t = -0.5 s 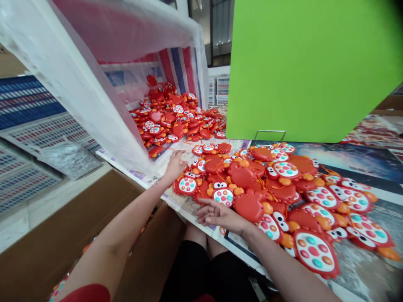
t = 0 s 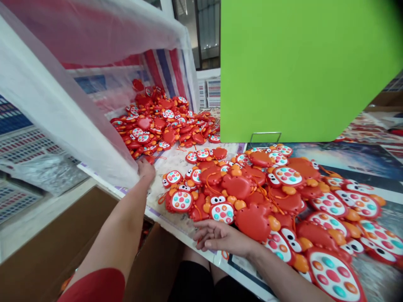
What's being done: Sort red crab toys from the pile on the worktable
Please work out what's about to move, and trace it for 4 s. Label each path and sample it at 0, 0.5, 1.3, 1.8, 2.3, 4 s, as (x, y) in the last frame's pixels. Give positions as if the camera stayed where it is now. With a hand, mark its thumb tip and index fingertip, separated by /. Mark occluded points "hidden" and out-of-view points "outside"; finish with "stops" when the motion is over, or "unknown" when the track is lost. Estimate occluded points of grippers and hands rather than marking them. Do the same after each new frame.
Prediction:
red crab toy: (147, 159) (158, 170) (196, 224) (195, 225) (250, 183) (263, 192)
left hand: (154, 165)/(147, 160) (156, 170)/(157, 169) (201, 242)/(195, 201) (200, 220)/(197, 204) (245, 181)/(235, 159) (201, 137)/(199, 136)
right hand: (207, 248)/(195, 226) (208, 248)/(195, 225) (208, 231)/(205, 239) (209, 236)/(202, 241) (208, 236)/(196, 232) unknown

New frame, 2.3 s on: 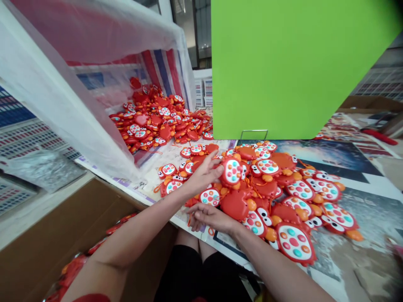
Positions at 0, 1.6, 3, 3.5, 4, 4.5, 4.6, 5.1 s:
red crab toy: (223, 177) (223, 177) (223, 177) (223, 177) (217, 170) (216, 174) stops
red crab toy: (232, 171) (245, 182) stops
red crab toy: hidden (194, 134) (178, 229) (187, 222) (191, 201) (209, 228) stops
red crab toy: (210, 198) (210, 198) (210, 198) (210, 198) (202, 186) (207, 193) stops
red crab toy: (235, 206) (235, 206) (235, 206) (229, 210) (228, 183) (229, 196) stops
red crab toy: (253, 223) (253, 223) (253, 223) (253, 223) (255, 199) (253, 217) stops
left hand: (225, 167)/(220, 151) (194, 134)/(193, 133) (175, 223)/(176, 214) (184, 214)/(178, 203) (190, 193)/(186, 188) (198, 219)/(197, 210) (201, 221)/(198, 207) (210, 224)/(203, 207)

